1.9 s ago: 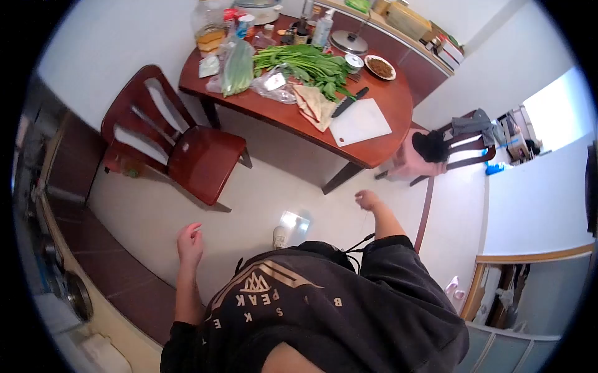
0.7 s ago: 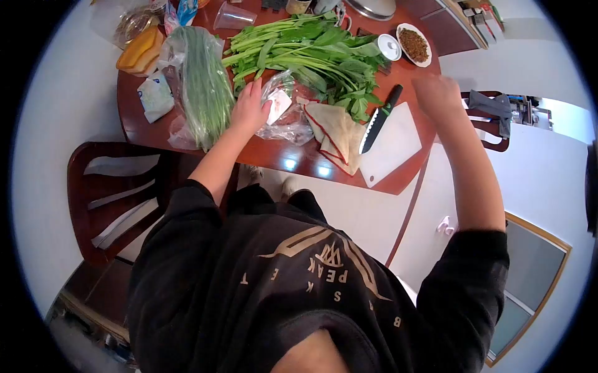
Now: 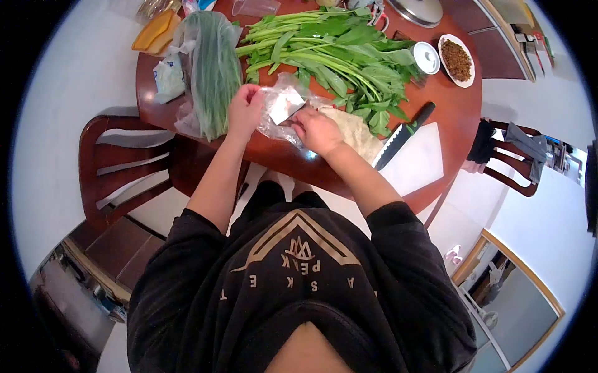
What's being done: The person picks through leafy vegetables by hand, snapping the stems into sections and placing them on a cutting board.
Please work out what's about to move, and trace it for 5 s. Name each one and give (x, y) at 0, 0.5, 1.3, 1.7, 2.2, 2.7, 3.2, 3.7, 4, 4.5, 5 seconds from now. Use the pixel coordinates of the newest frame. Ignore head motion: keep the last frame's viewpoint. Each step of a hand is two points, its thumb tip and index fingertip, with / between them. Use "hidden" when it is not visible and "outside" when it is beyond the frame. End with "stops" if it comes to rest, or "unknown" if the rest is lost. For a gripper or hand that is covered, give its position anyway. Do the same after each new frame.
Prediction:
clear plastic bag with white label: (285, 110) (279, 110) (301, 125) (280, 124) (265, 115) (265, 119) (268, 130) stops
beige cloth with red trim: (351, 133) (351, 133) (366, 147) (384, 147) (311, 140) stops
black kitchen knife: (404, 135) (404, 135) (404, 135) (404, 135) (398, 132) (402, 134) (410, 164) stops
water spinach stalk: hidden hidden hidden hidden hidden hidden hidden (307, 45) (283, 60) (278, 84) (288, 93)
left hand: (261, 91)/(262, 91) (259, 81)/(258, 80) (293, 122)/(289, 119) (288, 148)/(296, 141) (282, 149)/(287, 129) (280, 123)/(287, 107) (280, 49)/(279, 34) (273, 55)/(275, 43) (253, 79)/(260, 74) (261, 109)/(266, 96) (252, 116)/(258, 108)
right hand: (294, 127)/(298, 121) (306, 152)/(302, 138) (392, 152)/(389, 145) (411, 159)/(417, 143) (414, 121)/(418, 113) (421, 119)/(441, 111) (430, 155)/(446, 149) (340, 100)/(338, 93) (302, 112)/(300, 106) (282, 103)/(296, 93) (300, 103)/(297, 92)

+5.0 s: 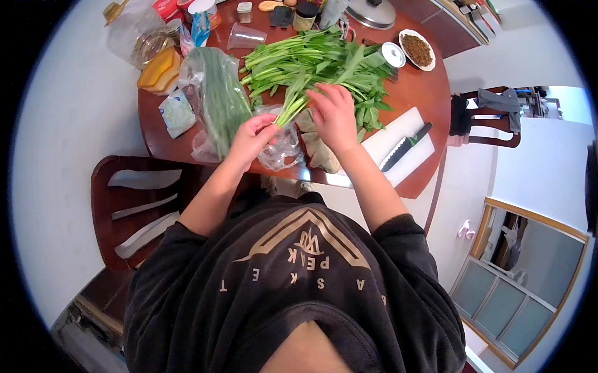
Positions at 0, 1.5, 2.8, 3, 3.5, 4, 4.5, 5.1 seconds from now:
water spinach stalk: (304, 101) (309, 119) (322, 110) (321, 110) (308, 107) (303, 109) (303, 113) (307, 117)
left hand: (276, 125)/(278, 119) (276, 136)/(272, 131) (294, 130)/(290, 125) (295, 129)/(290, 125) (278, 127)/(273, 123) (275, 131)/(271, 127) (280, 132)/(275, 129) (287, 133)/(283, 131)
right hand: (316, 106)/(314, 96) (334, 120)/(332, 118) (338, 106)/(339, 107) (347, 99)/(346, 99) (348, 115)/(347, 108) (367, 102)/(364, 103) (321, 116)/(326, 116) (326, 109)/(326, 109)

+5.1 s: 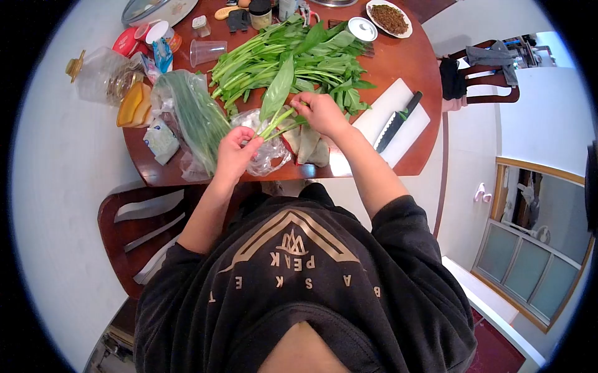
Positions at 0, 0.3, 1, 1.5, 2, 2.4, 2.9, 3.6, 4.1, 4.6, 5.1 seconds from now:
water spinach stalk: (278, 117) (260, 118) (259, 123) (267, 130) (272, 120) (273, 115) (269, 121) (270, 122) (271, 124) (272, 126) (277, 118)
left hand: (260, 139)/(256, 138) (245, 140)/(242, 140) (245, 145)/(240, 142) (255, 147)/(249, 144) (259, 134)/(252, 134) (264, 130)/(255, 130) (253, 141)/(251, 137) (258, 141)/(256, 138) (262, 139)/(258, 137) (266, 138)/(263, 136) (271, 131)/(270, 129)
right hand: (295, 104)/(297, 104) (310, 104)/(313, 102) (274, 121)/(271, 117) (278, 134)/(279, 132) (277, 119)/(277, 122) (301, 96)/(294, 101) (291, 98)/(284, 92) (297, 85)/(297, 82) (283, 113)/(280, 108) (284, 122)/(278, 118) (289, 108)/(287, 108)

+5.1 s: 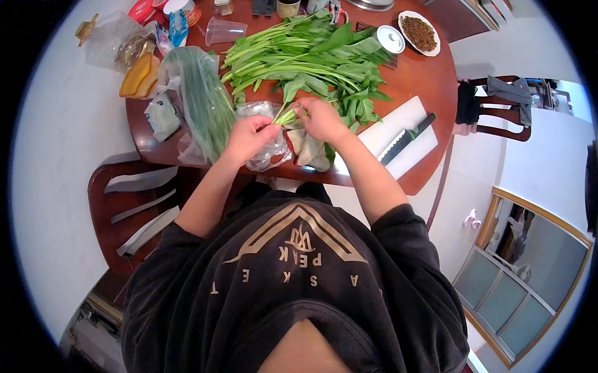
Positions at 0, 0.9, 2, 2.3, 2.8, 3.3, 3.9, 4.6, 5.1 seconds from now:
water spinach stalk: (285, 117) (284, 118) (299, 100) (314, 107) (349, 128) (359, 133) (362, 134) (334, 124) (322, 119)
left hand: (277, 130)/(276, 127) (276, 129)/(274, 127) (293, 103)/(295, 105) (309, 113)/(310, 113) (341, 138)/(334, 133) (355, 141)/(355, 135) (352, 141)/(351, 134) (329, 126)/(330, 125) (317, 121)/(314, 120)
right hand: (299, 110)/(298, 109) (293, 124)/(292, 121) (353, 105)/(351, 99) (354, 107)/(354, 104) (375, 112)/(372, 106) (399, 99)/(393, 99) (377, 137)/(370, 125) (352, 106)/(346, 107) (334, 123)/(330, 118)

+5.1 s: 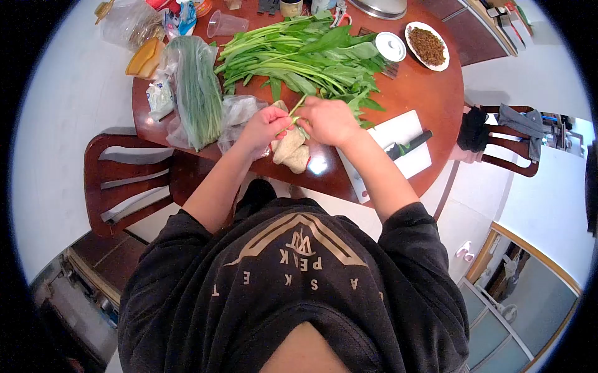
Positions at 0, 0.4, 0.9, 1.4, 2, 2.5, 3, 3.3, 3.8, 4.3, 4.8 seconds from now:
water spinach stalk: (294, 117) (303, 122) (310, 116) (311, 120) (319, 123) (312, 118) (297, 108) (298, 111) (296, 103) (308, 105) (296, 99)
left hand: (290, 119)/(289, 118) (300, 130)/(298, 129) (308, 106)/(313, 107) (311, 118)/(317, 106) (311, 126)/(315, 121) (299, 117)/(304, 114) (287, 109)/(289, 104) (292, 113)/(293, 107) (289, 102)/(287, 98) (281, 94)/(281, 92) (292, 98)/(294, 96)
right hand: (304, 123)/(303, 117) (307, 136)/(310, 134) (359, 111)/(352, 118) (341, 128)/(340, 119) (335, 127)/(331, 119) (322, 116)/(321, 113) (308, 107)/(307, 103) (305, 113)/(307, 109) (301, 102)/(304, 102) (323, 94)/(323, 95) (297, 98)/(302, 100)

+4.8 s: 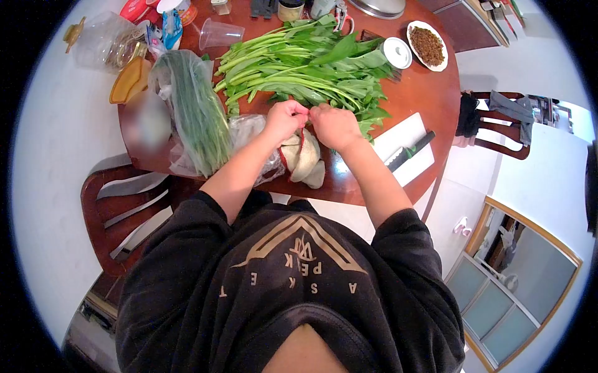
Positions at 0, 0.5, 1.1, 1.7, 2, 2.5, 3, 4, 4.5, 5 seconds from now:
water spinach stalk: (311, 117) (319, 152) (435, 170) (420, 161) (422, 160) (421, 158) (421, 144) (415, 146) (416, 158) (437, 174)
long water spinach stalk: hidden hidden (297, 75) (309, 72) (317, 67) (295, 71) (299, 97) (308, 114) (302, 120) (324, 124)
left hand: (306, 116)/(307, 113) (314, 112)/(320, 109) (274, 81)/(274, 69) (280, 79)/(286, 68) (282, 84)/(285, 73) (275, 129)/(276, 119) (286, 138)/(289, 134) (300, 145)/(307, 141) (294, 149)/(299, 145) (300, 154)/(300, 143)
right hand: (314, 118)/(318, 118) (320, 109)/(314, 113) (417, 143)/(415, 143) (412, 135)/(417, 125) (408, 148)/(420, 128) (390, 155)/(385, 151) (408, 153)/(404, 147) (402, 148)/(396, 130) (416, 158)/(413, 145) (383, 117)/(381, 108)

